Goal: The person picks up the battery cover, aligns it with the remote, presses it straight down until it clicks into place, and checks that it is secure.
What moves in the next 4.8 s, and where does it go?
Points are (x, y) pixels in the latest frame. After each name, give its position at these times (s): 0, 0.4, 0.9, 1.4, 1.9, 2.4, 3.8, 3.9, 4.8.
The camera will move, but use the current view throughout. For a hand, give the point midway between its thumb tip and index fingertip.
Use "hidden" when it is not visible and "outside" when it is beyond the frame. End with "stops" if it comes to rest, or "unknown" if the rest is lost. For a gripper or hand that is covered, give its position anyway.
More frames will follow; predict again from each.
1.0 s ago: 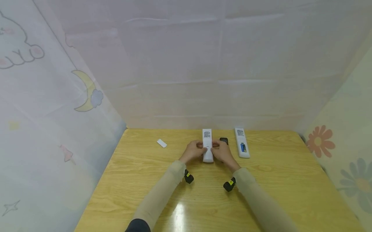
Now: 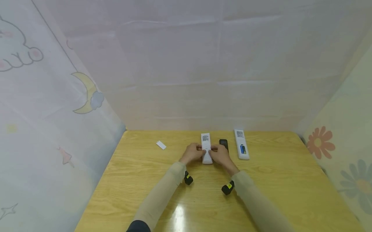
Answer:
left hand: (208, 151) (208, 151) (207, 150) (203, 147) (196, 145) (185, 142) (166, 142) (166, 142) (164, 144)
right hand: (214, 150) (214, 150) (215, 149) (217, 146) (224, 142) (231, 140) (248, 142) (249, 143) (248, 145)

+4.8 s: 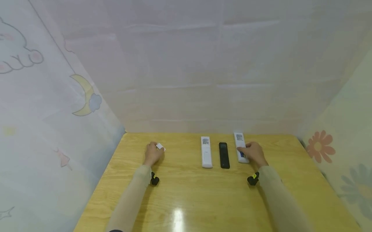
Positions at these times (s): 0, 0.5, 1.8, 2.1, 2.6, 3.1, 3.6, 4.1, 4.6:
white remote control: (241, 148) (240, 147) (240, 146) (241, 147) (243, 147) (241, 146) (239, 144) (234, 143) (231, 143)
white battery cover: (160, 147) (162, 147) (162, 148) (162, 148) (160, 146) (164, 146) (168, 144) (170, 145) (174, 144)
left hand: (163, 147) (165, 147) (165, 147) (165, 147) (162, 144) (165, 143) (169, 141) (172, 142) (176, 141)
right hand: (247, 148) (247, 149) (247, 146) (246, 145) (250, 144) (249, 142) (246, 139) (241, 137) (237, 137)

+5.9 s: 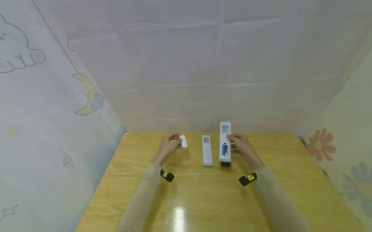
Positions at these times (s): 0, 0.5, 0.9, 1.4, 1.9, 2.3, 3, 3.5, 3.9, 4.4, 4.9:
white remote control: (225, 142) (223, 142) (222, 142) (221, 142) (220, 141) (218, 141) (215, 140) (214, 141) stops
white battery cover: (183, 141) (187, 140) (191, 139) (196, 139) (198, 139) (197, 140) (198, 140) (200, 141) (203, 141) (205, 142) (207, 142)
left hand: (185, 138) (189, 136) (193, 136) (198, 136) (199, 136) (199, 136) (200, 136) (202, 137) (205, 137) (207, 137) (208, 137)
right hand: (232, 136) (230, 136) (228, 136) (227, 135) (226, 135) (224, 135) (222, 134) (221, 135) (220, 135) stops

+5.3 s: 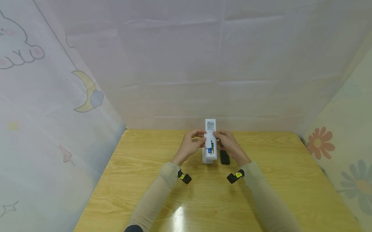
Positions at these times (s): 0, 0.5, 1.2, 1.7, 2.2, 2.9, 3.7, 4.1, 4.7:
white battery cover: (208, 141) (209, 143) (211, 145) (211, 146) stops
left hand: (210, 136) (212, 138) (213, 140) (214, 142) (214, 143) (215, 143) (215, 144) (213, 143) (213, 142)

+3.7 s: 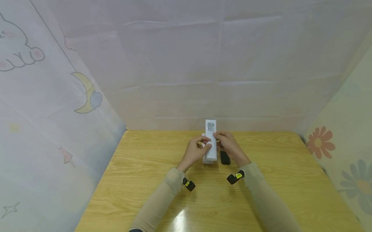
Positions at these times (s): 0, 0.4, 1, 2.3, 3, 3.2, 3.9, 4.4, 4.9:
white remote control: (211, 139) (211, 140) (211, 140) (209, 139) (206, 139) (205, 138) (202, 137) (199, 137) (197, 136)
white battery cover: (211, 149) (211, 149) (211, 149) (209, 149) (206, 148) (205, 147) (202, 146) (200, 146) (197, 145)
left hand: (215, 144) (213, 143) (213, 142) (211, 143) (207, 142) (206, 141) (204, 139) (201, 139) (199, 138)
right hand: (217, 134) (217, 135) (217, 135) (216, 135) (212, 135) (211, 135) (209, 135) (207, 137) (205, 138)

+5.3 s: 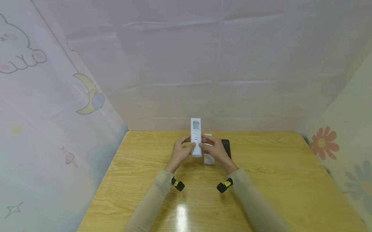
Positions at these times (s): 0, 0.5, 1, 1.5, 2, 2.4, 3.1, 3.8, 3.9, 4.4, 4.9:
white remote control: (196, 137) (193, 137) (193, 139) (190, 141) (190, 142) (190, 144) (190, 144) (189, 147) stops
white battery cover: (196, 146) (194, 146) (193, 147) (191, 149) (190, 150) (190, 152) stops
left hand: (197, 140) (195, 139) (194, 141) (191, 143) (192, 144) (192, 146) (191, 147) (190, 149) stops
right hand: (204, 140) (202, 139) (201, 141) (198, 144) (197, 145) (197, 147) (196, 148) (195, 151) stops

